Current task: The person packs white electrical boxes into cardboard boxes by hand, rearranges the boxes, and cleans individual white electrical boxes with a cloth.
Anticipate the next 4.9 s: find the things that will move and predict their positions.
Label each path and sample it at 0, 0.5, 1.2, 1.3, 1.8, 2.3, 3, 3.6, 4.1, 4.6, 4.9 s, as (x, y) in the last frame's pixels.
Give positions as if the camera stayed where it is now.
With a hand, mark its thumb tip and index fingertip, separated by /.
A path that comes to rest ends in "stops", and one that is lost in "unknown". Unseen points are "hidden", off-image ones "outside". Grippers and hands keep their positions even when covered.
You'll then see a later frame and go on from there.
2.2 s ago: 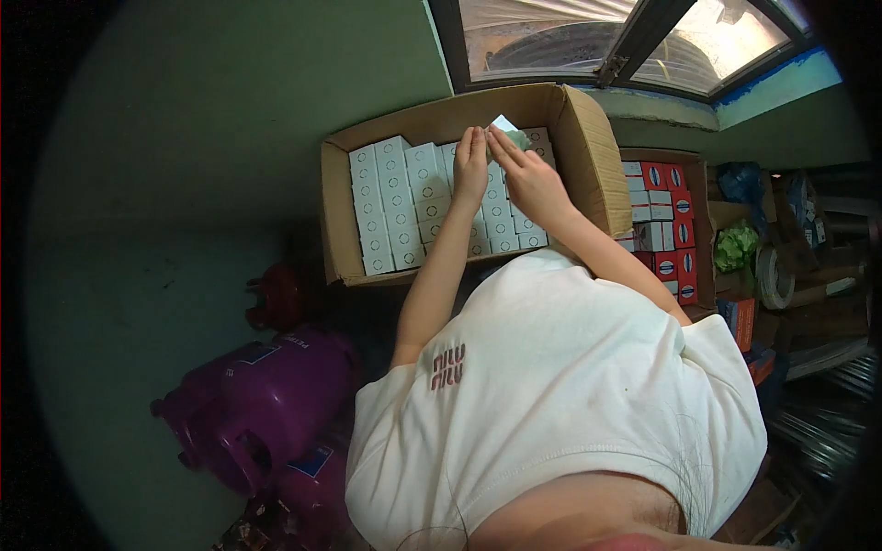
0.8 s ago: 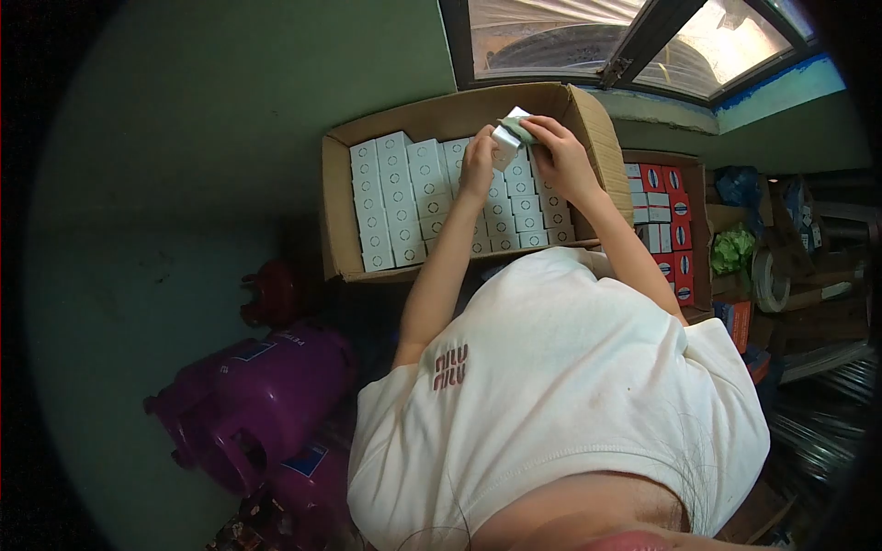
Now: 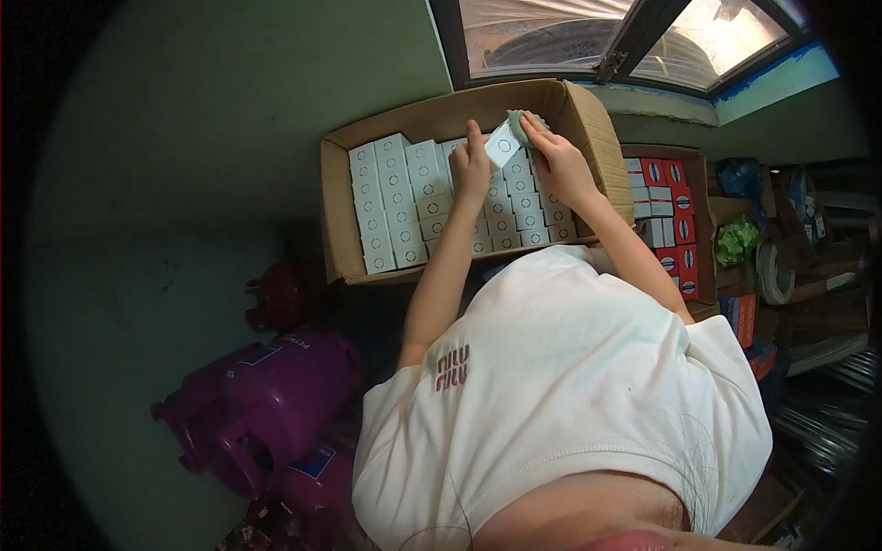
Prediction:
white electrical box: (503, 143) (490, 134) (490, 146) (494, 136) (484, 134) (472, 137) (471, 142) (471, 147) (458, 148) (479, 158) (470, 149)
green cloth: (521, 125) (500, 132) (519, 133) (503, 139) (491, 155) (513, 121) (508, 135) (512, 127) (487, 118) (489, 125) (502, 138)
left hand: (470, 122)/(494, 145) (453, 126)/(484, 149) (457, 132)/(479, 131) (457, 134)/(477, 131) (443, 142)/(462, 130) (435, 143)/(454, 127) (437, 140)/(452, 135) (438, 144)/(454, 140) (425, 148)/(450, 131) (439, 145)/(455, 138) (431, 145)/(448, 139)
right hand: (541, 156)/(524, 119) (519, 168)/(491, 136) (531, 166)/(506, 128) (517, 177)/(491, 141) (505, 194)/(474, 164) (520, 154)/(495, 123) (519, 172)/(487, 145) (516, 167)/(481, 135) (512, 155)/(491, 106) (519, 144)/(490, 105) (528, 155)/(501, 115)

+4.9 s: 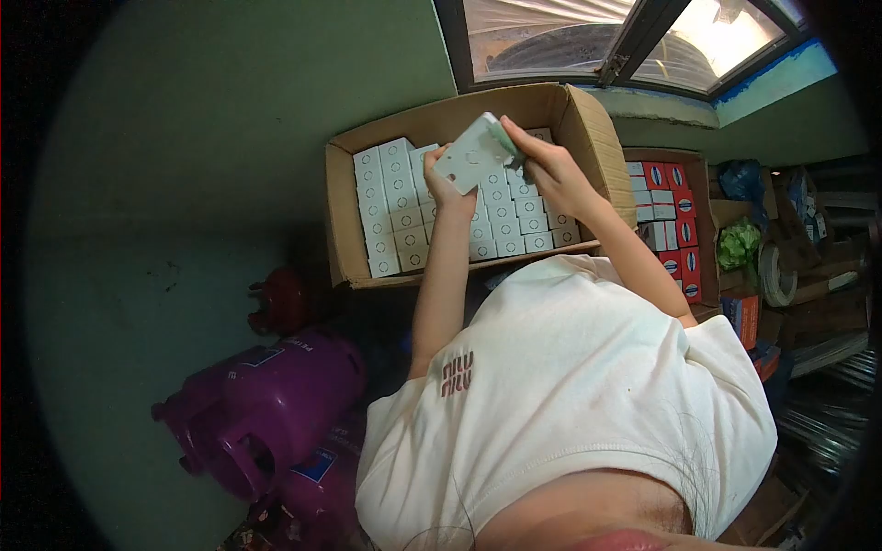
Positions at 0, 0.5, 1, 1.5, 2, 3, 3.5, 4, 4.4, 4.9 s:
white electrical box: (474, 153) (499, 163) (519, 169) (538, 64) (493, 112) (286, 43) stops
green cloth: (507, 143) (541, 187) (563, 151) (587, 66) (532, 106) hidden hidden hidden hidden hidden
open cardboard box of electrical boxes: (474, 187) (474, 187) (474, 187) (474, 187) (474, 187) (469, 191) (490, 193) (571, 222) (603, 216) (610, 275)
left hand: (436, 150)/(452, 144) (458, 150)/(477, 151) (476, 133)/(501, 145) (481, 119)/(475, 93) (476, 129)/(474, 97) (351, 229)/(333, 251) (368, 228)/(349, 244) (446, 205)/(409, 218) (562, 135)/(541, 122) (646, 211)/(644, 194)
right hand: (533, 159)/(507, 120) (549, 156)/(532, 148) (546, 126)/(537, 114) (552, 39)/(559, 52) (498, 91)/(518, 104) (580, 159)/(590, 169) (598, 180)/(604, 189) (642, 259)/(641, 270) (628, 295)/(621, 306) (583, 359)/(566, 361)

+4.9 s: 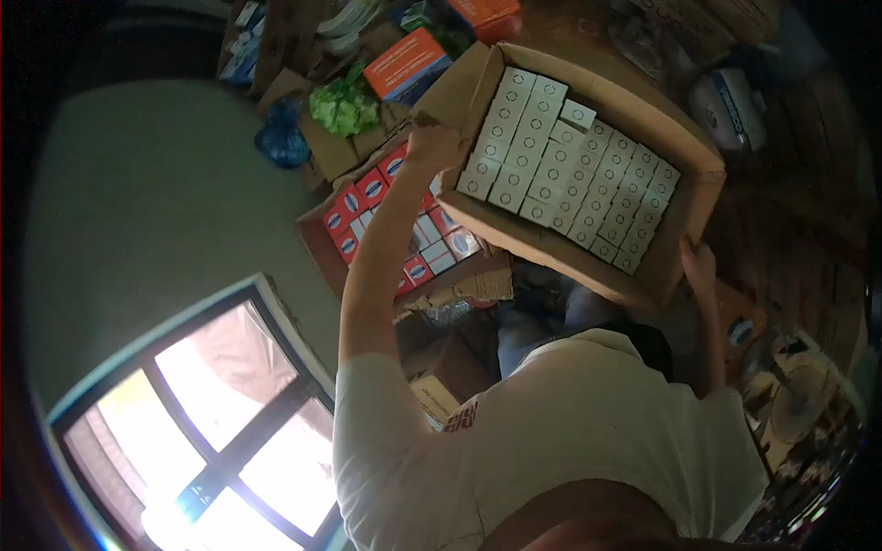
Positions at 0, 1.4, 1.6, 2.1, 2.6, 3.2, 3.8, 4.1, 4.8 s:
green cloth: hidden hidden hidden (415, 401) hidden hidden (399, 344) (348, 325) (385, 291)
open cardboard box of electrical boxes: (576, 176) (572, 131) (506, 237) (497, 223) (489, 210) stops
cardboard box with flaps: (444, 383) (436, 420) (439, 418) (434, 441) (435, 431) (436, 418) (380, 403) (345, 397) (348, 338)
left hand: (468, 145)/(448, 146) (471, 409)/(470, 410) (457, 404)/(453, 406) (492, 415)/(496, 410) (469, 414)/(464, 431) (476, 441)/(486, 446) (400, 443)/(408, 452) (356, 439)/(361, 451) (312, 358)/(313, 358)
right hand: (686, 236)/(686, 248) (603, 253)/(616, 242) (460, 325)/(465, 313) (427, 416)/(411, 405) (419, 391)/(397, 382) (424, 382)/(429, 369) (380, 343)/(392, 327) (334, 325)/(345, 306) (359, 298)/(374, 278)

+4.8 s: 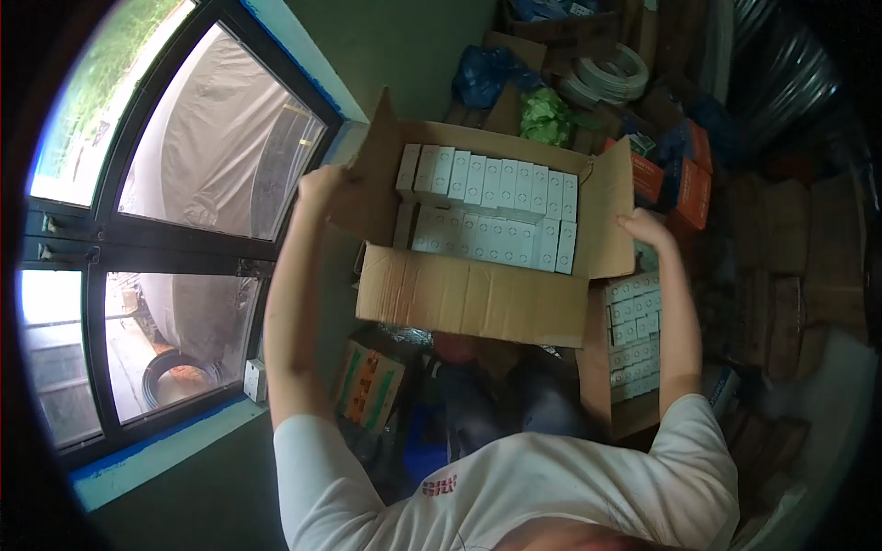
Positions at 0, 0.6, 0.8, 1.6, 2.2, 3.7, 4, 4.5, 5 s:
green cloth: (623, 237) (591, 240) (541, 244) (611, 443) (616, 440) (682, 461) (688, 464) hidden hidden
open cardboard box of electrical boxes: (634, 342) (634, 342) (634, 342) (626, 338) (622, 335) (594, 391) (594, 392) (582, 405) (587, 416)
left hand: (360, 182)/(342, 184) (451, 264)/(448, 265) (520, 369)/(514, 367) outside outside (502, 444)/(494, 449) (500, 450)/(492, 458) (496, 486)/(490, 493) (523, 512)/(517, 516)
right hand: (613, 218)/(619, 220) (564, 202)/(577, 208) (509, 206)/(525, 218) (620, 413)/(613, 429) (638, 412)/(630, 422) (678, 423)/(683, 427) (683, 428)/(687, 427) (687, 418)/(697, 419) (697, 390)/(707, 382)

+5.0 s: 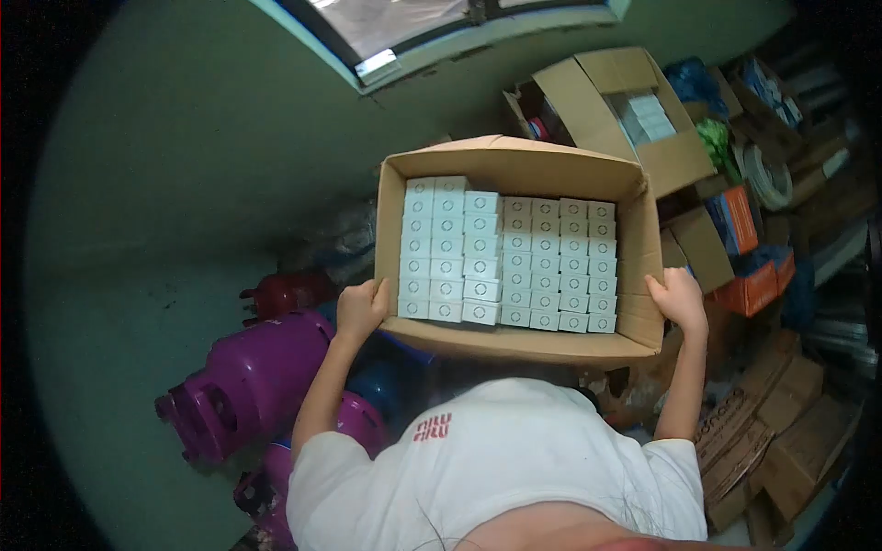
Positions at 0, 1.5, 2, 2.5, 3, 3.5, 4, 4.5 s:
green cloth: hidden hidden hidden hidden hidden hidden (538, 485) outside
open cardboard box of electrical boxes: (517, 251) (513, 279) (507, 290) (503, 281) (511, 279) (505, 285) (500, 290) (505, 277)
left hand: (386, 282)/(377, 294) (404, 317)/(393, 333) (407, 333)/(397, 344) (409, 326)/(396, 335) (408, 324)/(392, 328) (411, 328)/(403, 330) (404, 340)/(391, 327) (465, 354)/(465, 336)
right hand: (650, 279)/(665, 288) (626, 316)/(631, 328) (622, 310)/(624, 307) (610, 306)/(613, 311) (626, 329)/(633, 320) (501, 478)/(494, 473) (551, 490)/(569, 481) outside

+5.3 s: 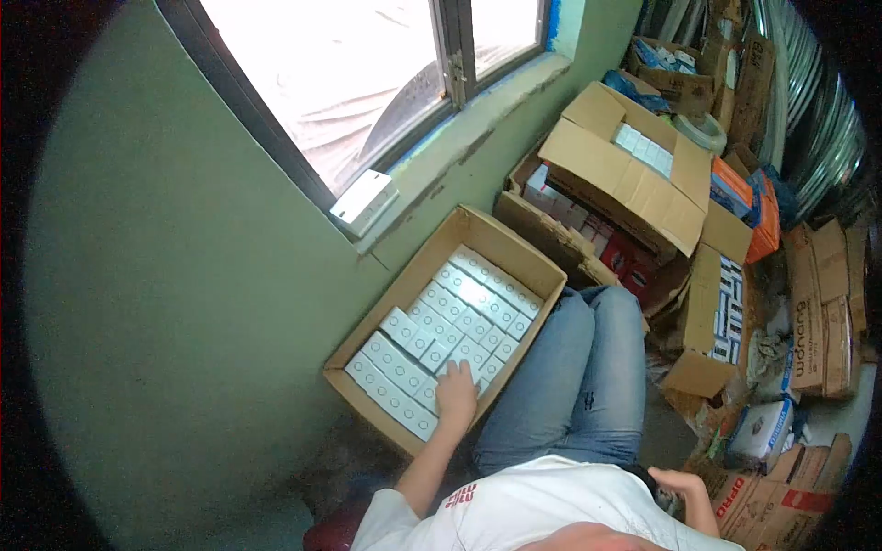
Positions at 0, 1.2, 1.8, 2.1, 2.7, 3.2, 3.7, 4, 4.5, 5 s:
green cloth: (666, 499) (603, 247) (576, 248) (575, 237) (576, 252) (602, 243) (583, 262) (573, 270) (592, 276) (590, 271)
white electrical box: (460, 372) (558, 244) (563, 238) (563, 239) (565, 244) (579, 254) (575, 253) (554, 244) (559, 252) (565, 283)
left hand: (473, 386)/(463, 372) (550, 262)/(557, 263) (542, 264)/(559, 255) (550, 264)/(558, 257) (561, 264)/(563, 269) (577, 269)/(574, 281) (578, 275)/(576, 272) (561, 270)/(553, 262) (582, 290)/(579, 276) (594, 307)/(589, 295)
right hand: (646, 473)/(640, 478) (607, 251)/(609, 238) (574, 280)/(562, 265) (571, 267)/(563, 251) (580, 266)/(584, 236) (600, 237)/(598, 225) (588, 250)/(572, 243) (580, 267)/(568, 253) (604, 266)/(586, 260) (607, 263)/(583, 258)

